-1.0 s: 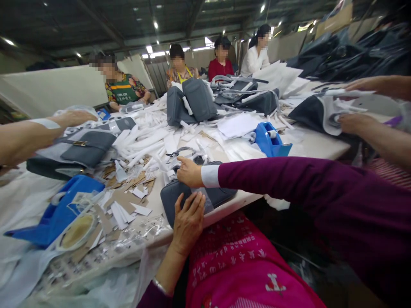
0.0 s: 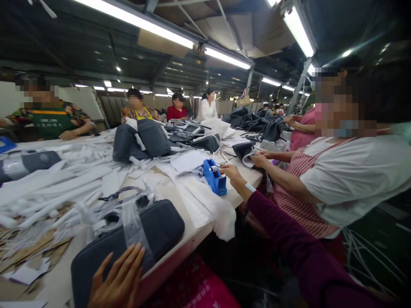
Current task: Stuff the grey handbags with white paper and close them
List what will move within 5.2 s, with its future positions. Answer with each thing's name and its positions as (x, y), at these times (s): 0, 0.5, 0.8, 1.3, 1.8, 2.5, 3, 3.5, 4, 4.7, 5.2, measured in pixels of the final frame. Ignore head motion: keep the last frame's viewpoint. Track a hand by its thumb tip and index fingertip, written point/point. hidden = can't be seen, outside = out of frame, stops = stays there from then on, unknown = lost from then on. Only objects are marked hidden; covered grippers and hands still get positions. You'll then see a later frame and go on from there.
grey handbag with wrapped handles: (130, 246) (127, 249) (133, 242) (133, 246) (131, 243) (134, 241) (137, 243) (141, 244) (140, 243) (136, 242) (141, 236)
piece of clear tape: (218, 169) (225, 190) (192, 200) (108, 227) hidden hidden hidden hidden hidden hidden hidden
left hand: (139, 269)/(149, 251) (137, 271)/(146, 252) (136, 274)/(145, 253) (136, 275)/(141, 254) (138, 274)/(143, 253) (121, 254)/(132, 241) (115, 207)/(119, 210) (121, 206)/(122, 205) (119, 202)/(122, 201) (128, 205)/(139, 196) (132, 203)/(142, 195)
right hand: (219, 170)/(221, 170) (228, 191)/(229, 194) (187, 210)/(190, 215) (120, 246)/(127, 243) (111, 250)/(116, 249) (135, 204)/(119, 210) (129, 211)/(122, 214) (132, 210)/(126, 213) (131, 211)/(129, 214) (147, 199)/(138, 196) (161, 204)/(161, 194)

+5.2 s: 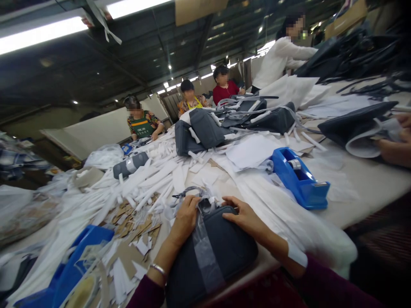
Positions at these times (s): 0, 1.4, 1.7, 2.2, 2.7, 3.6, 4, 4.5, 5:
grey handbag with wrapped handles: (209, 250) (207, 253) (204, 257) (203, 257) (192, 241) (197, 261) (204, 248) stops
white foam tube: hidden hidden hidden hidden (146, 205) (207, 162) (257, 191) (255, 192) (263, 208)
left hand: (195, 208)/(203, 200) (191, 214)/(196, 207) (176, 215)/(180, 205) (172, 256)/(165, 236) (169, 257)/(164, 234) (166, 255)/(164, 234) (178, 245)/(168, 228) (182, 241)/(170, 227) (180, 243)/(168, 228)
right hand: (225, 214)/(222, 199) (219, 202)/(221, 205) (217, 219)/(222, 206) (219, 222)/(220, 203) (156, 196)/(152, 198) (232, 166)/(236, 162) (291, 193)/(284, 188) (285, 192)/(277, 187) (290, 203)/(280, 203)

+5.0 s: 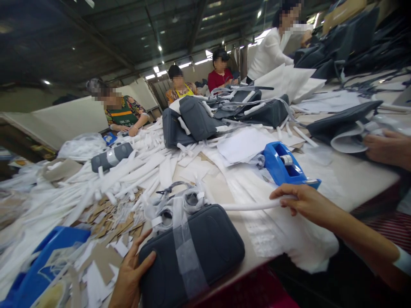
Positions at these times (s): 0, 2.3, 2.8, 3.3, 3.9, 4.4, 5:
grey handbag with wrapped handles: (189, 251) (166, 231) (190, 264) (185, 263) (187, 263) (188, 264) (186, 276)
white foam tube: (252, 206) hidden (225, 215) hidden hidden hidden hidden
left hand: (159, 248)/(148, 229) (145, 278)/(146, 248) (145, 263)/(146, 244) (147, 259)/(145, 241) (149, 258)/(145, 239) (152, 254)/(147, 239) (150, 262)/(147, 245)

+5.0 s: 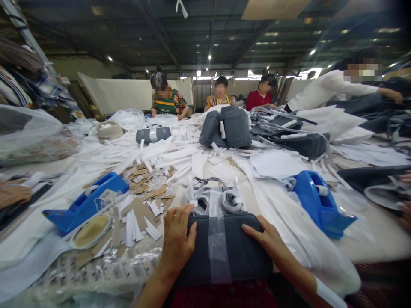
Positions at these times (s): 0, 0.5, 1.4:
grey handbag with wrapped handles: (220, 244) (225, 243) (242, 228)
left hand: (195, 221)/(195, 207) (210, 204)/(213, 199) (263, 208)/(269, 216)
right hand: (244, 225)/(249, 227) (248, 223)/(252, 225) (251, 226)/(253, 214)

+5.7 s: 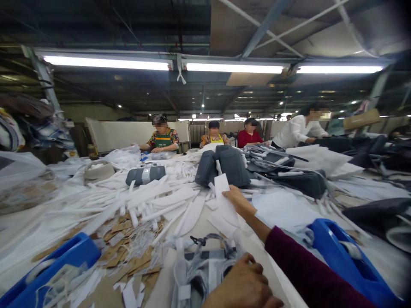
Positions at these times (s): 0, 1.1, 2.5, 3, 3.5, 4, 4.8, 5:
grey handbag with wrapped handles: (215, 278) outside outside outside outside outside outside outside
flat white foam strip: (225, 199) (286, 302) (288, 304) hidden hidden hidden hidden hidden
left hand: outside/(263, 303) (278, 285)/(278, 302) (286, 287)/(286, 302) (293, 301)/outside outside (179, 239)/(188, 227) outside outside
right hand: (222, 190)/(221, 188) outside/(265, 271) outside outside (186, 258)/(173, 233) (166, 305)/outside outside outside

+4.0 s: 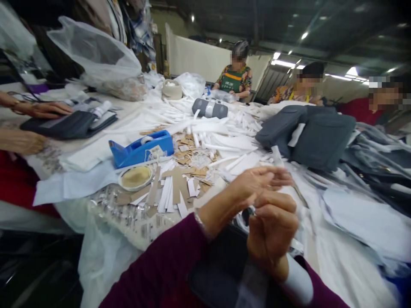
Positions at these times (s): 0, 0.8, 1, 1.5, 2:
grey handbag with wrapped handles: (244, 269) (221, 242) (223, 238) stops
left hand: (258, 172)/(269, 168) (208, 251)/(201, 219) (217, 244)/(203, 210) (216, 243)/(205, 213) (217, 257)/(210, 233)
right hand: (251, 211)/(244, 209) (205, 221)/(201, 229) (211, 214)/(205, 217) (204, 217)/(203, 222) (206, 213)/(210, 222)

